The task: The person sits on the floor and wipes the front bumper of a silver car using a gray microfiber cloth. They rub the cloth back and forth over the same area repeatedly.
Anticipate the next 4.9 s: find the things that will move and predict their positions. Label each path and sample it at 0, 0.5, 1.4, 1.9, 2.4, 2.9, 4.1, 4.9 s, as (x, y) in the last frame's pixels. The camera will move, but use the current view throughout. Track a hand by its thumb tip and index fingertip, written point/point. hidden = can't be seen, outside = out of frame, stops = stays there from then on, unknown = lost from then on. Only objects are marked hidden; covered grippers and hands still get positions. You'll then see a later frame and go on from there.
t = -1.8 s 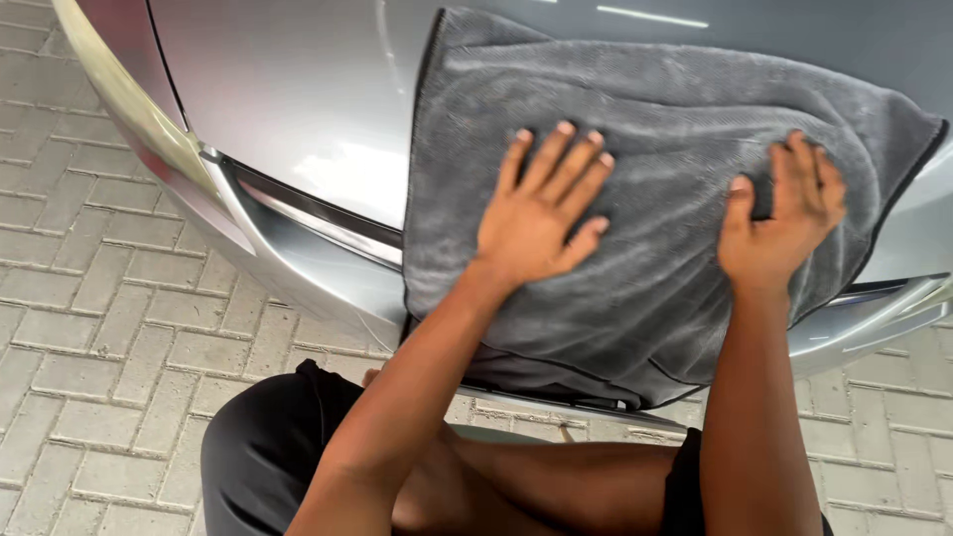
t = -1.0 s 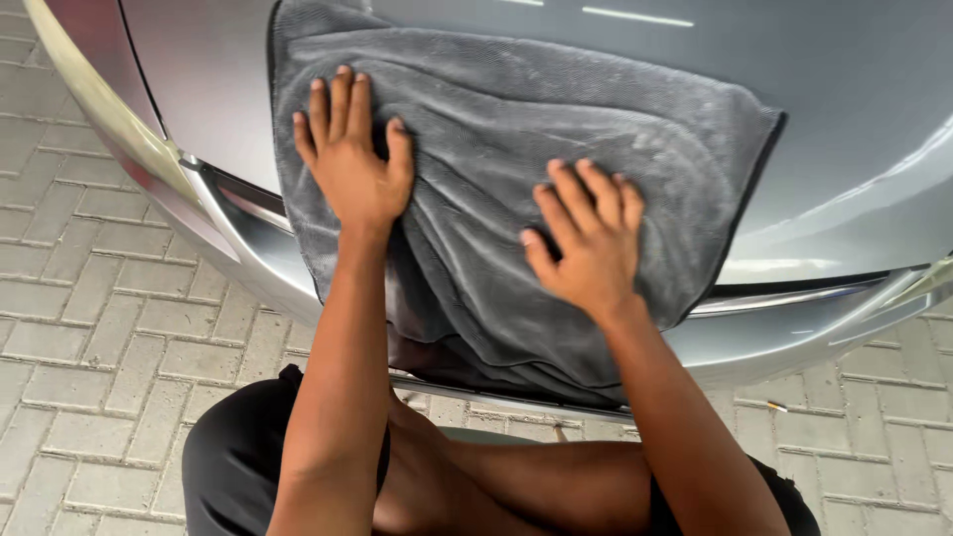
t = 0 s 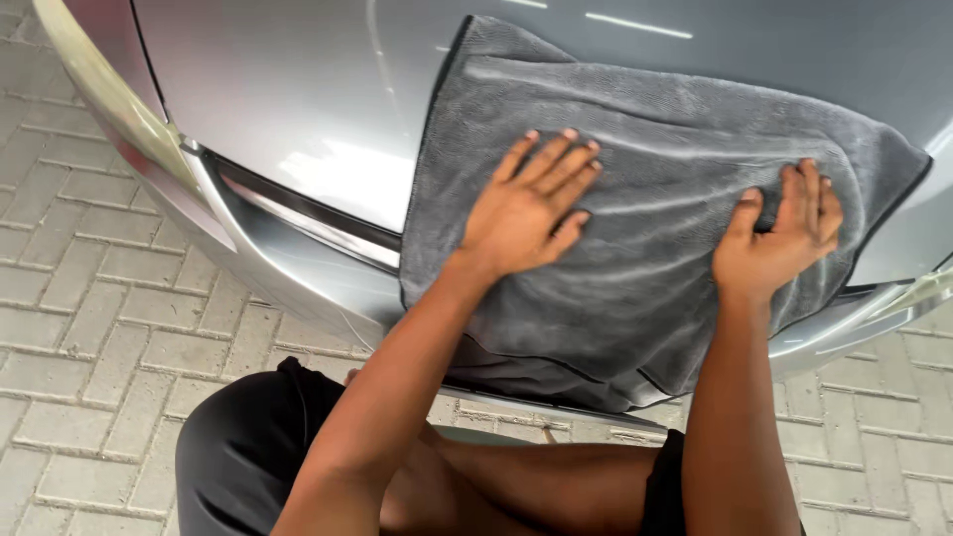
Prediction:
gray microfiber cloth: (637, 216) (491, 199) (626, 211) (547, 203) (514, 205) (620, 213) (612, 212) (491, 214)
left hand: (587, 215)/(598, 165) (386, 111)/(356, 65) (582, 214)/(583, 156) (477, 138)/(461, 85) (446, 134)/(423, 81) (575, 204)/(574, 144) (560, 192)/(550, 131) (375, 113)/(343, 79)
right hand: (754, 192)/(785, 165) (515, 235)/(527, 194) (732, 188)/(763, 162) (581, 207)/(605, 168) (545, 218)/(552, 182) (719, 187)/(746, 159) (690, 189)/(717, 154) (506, 244)/(514, 206)

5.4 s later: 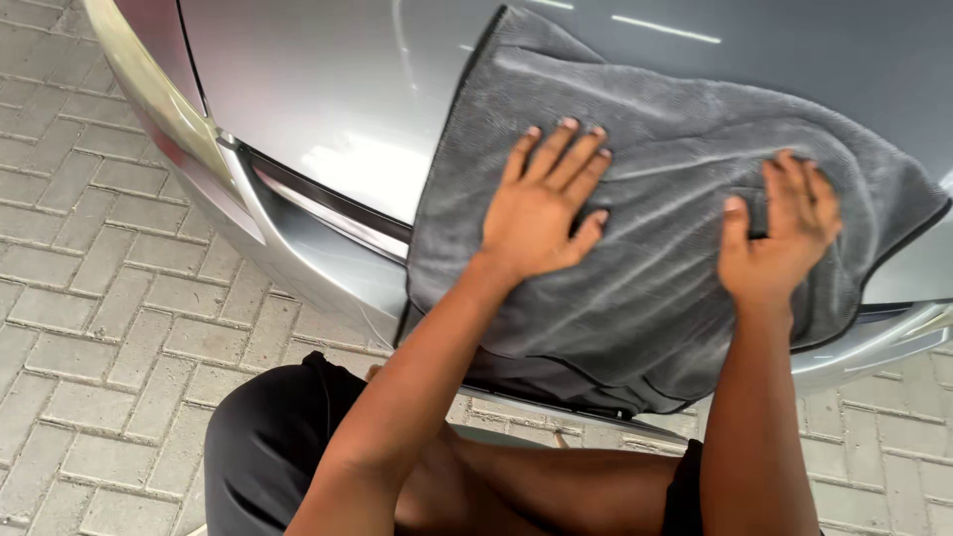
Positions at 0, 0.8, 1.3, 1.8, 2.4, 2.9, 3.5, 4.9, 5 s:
gray microfiber cloth: (648, 220) (527, 215) (619, 211) (644, 228) (535, 220) (639, 223) (506, 224) (531, 225) (565, 226)
left hand: (605, 214)/(607, 152) (453, 124)/(431, 75) (555, 168)/(541, 113) (612, 215)/(622, 159) (476, 130)/(451, 78) (598, 198)/(592, 138) (446, 120)/(427, 72) (468, 135)/(447, 83) (506, 149)/(485, 94)
right hand: (733, 197)/(760, 166) (566, 229)/(577, 193) (691, 197)/(713, 162) (726, 202)/(759, 172) (570, 230)/(581, 194) (731, 198)/(756, 168) (529, 247)/(543, 208) (563, 230)/(571, 196) (602, 218)/(615, 179)

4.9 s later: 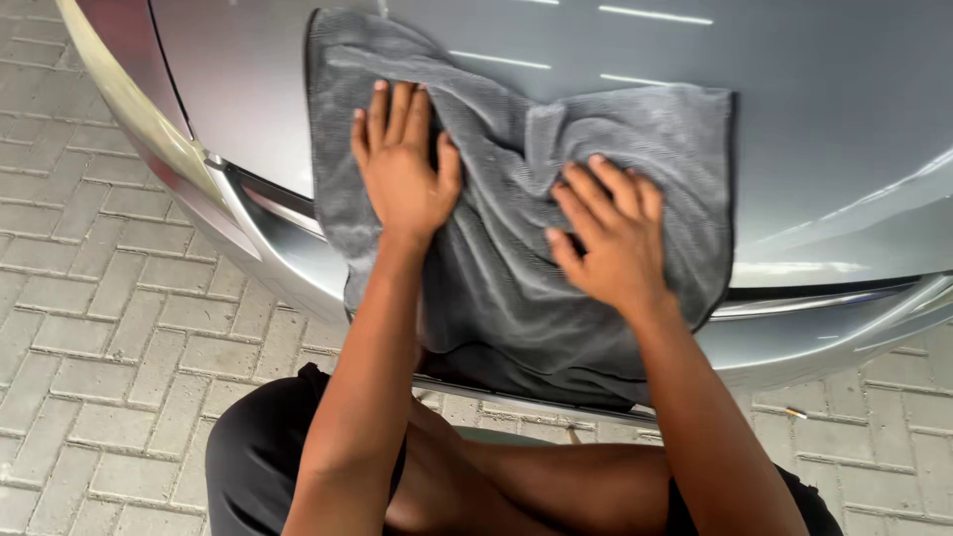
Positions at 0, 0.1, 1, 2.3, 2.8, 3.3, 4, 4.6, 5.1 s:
gray microfiber cloth: (518, 223) (552, 223) (510, 215) (546, 209) (633, 231) (492, 221) (634, 222) (493, 211) (617, 229)
left hand: (449, 138)/(425, 89) (488, 149)/(463, 96) (430, 129)/(410, 83) (461, 142)/(433, 87) (594, 212)/(605, 158) (394, 131)/(365, 92) (594, 208)/(608, 155) (393, 128)/(355, 87) (592, 212)/(594, 157)
right hand: (550, 226)/(556, 192) (589, 211)/(599, 172) (526, 242)/(538, 197) (572, 217)/(583, 173) (712, 188)/(737, 156) (519, 246)/(520, 210) (715, 184)/(739, 156) (532, 239)/(532, 199) (690, 186)/(715, 152)

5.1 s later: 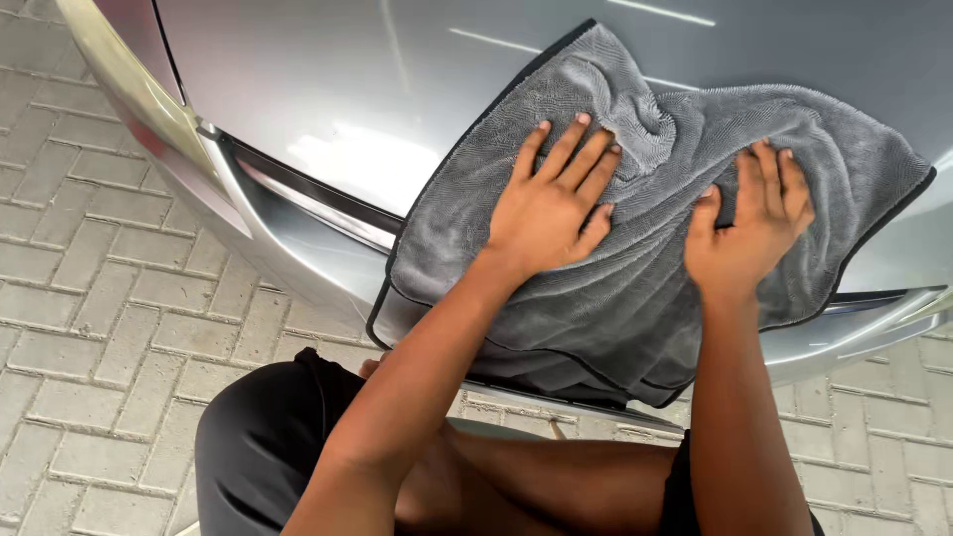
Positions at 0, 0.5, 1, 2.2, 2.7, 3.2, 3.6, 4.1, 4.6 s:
gray microfiber cloth: (633, 226) (518, 202) (601, 204) (656, 221) (564, 193) (612, 198) (598, 192) (548, 195) (637, 214)
left hand: (612, 207)/(617, 151) (422, 105)/(391, 54) (529, 143)/(511, 84) (625, 229)/(646, 171) (477, 115)/(462, 61) (553, 160)/(546, 100) (544, 148)/(539, 87) (447, 111)/(417, 58) (621, 216)/(630, 171)
right hand: (711, 187)/(737, 154) (549, 226)/(564, 181) (687, 183)/(713, 144) (744, 183)/(772, 151) (608, 201)/(632, 164) (699, 178)/(725, 146) (668, 187)/(698, 153) (599, 200)/(604, 168) (720, 186)/(747, 152)

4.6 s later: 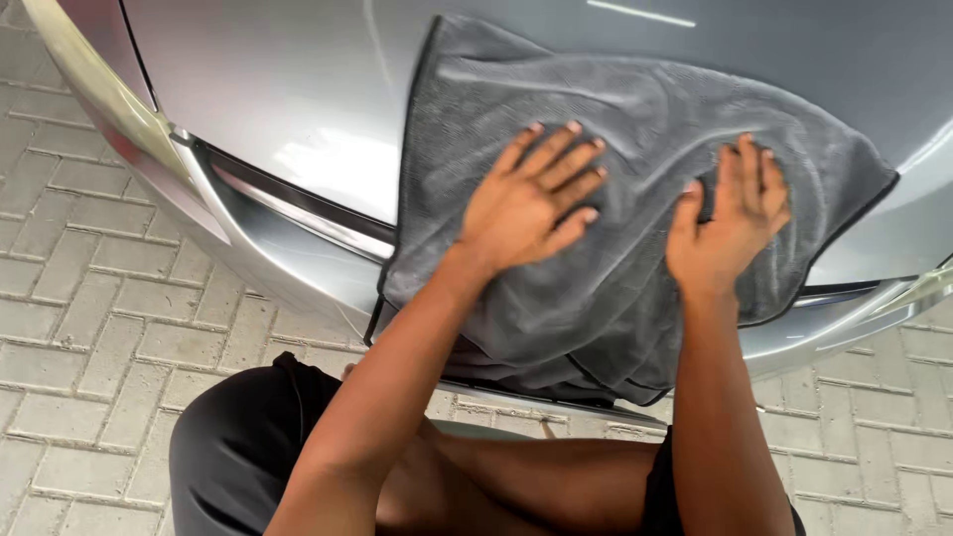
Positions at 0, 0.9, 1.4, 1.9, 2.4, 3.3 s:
gray microfiber cloth: (614, 211) (616, 216) (523, 194) (572, 199) (573, 207) (608, 221)
left hand: (596, 214)/(605, 169) (593, 218)/(601, 162) (444, 119)/(425, 66) (516, 158)/(499, 98) (535, 165)/(535, 107) (578, 205)/(578, 144)
right hand: (694, 182)/(719, 148) (691, 177)/(715, 148) (563, 206)/(582, 166) (639, 182)/(653, 148) (612, 198)/(642, 160) (678, 183)/(703, 152)

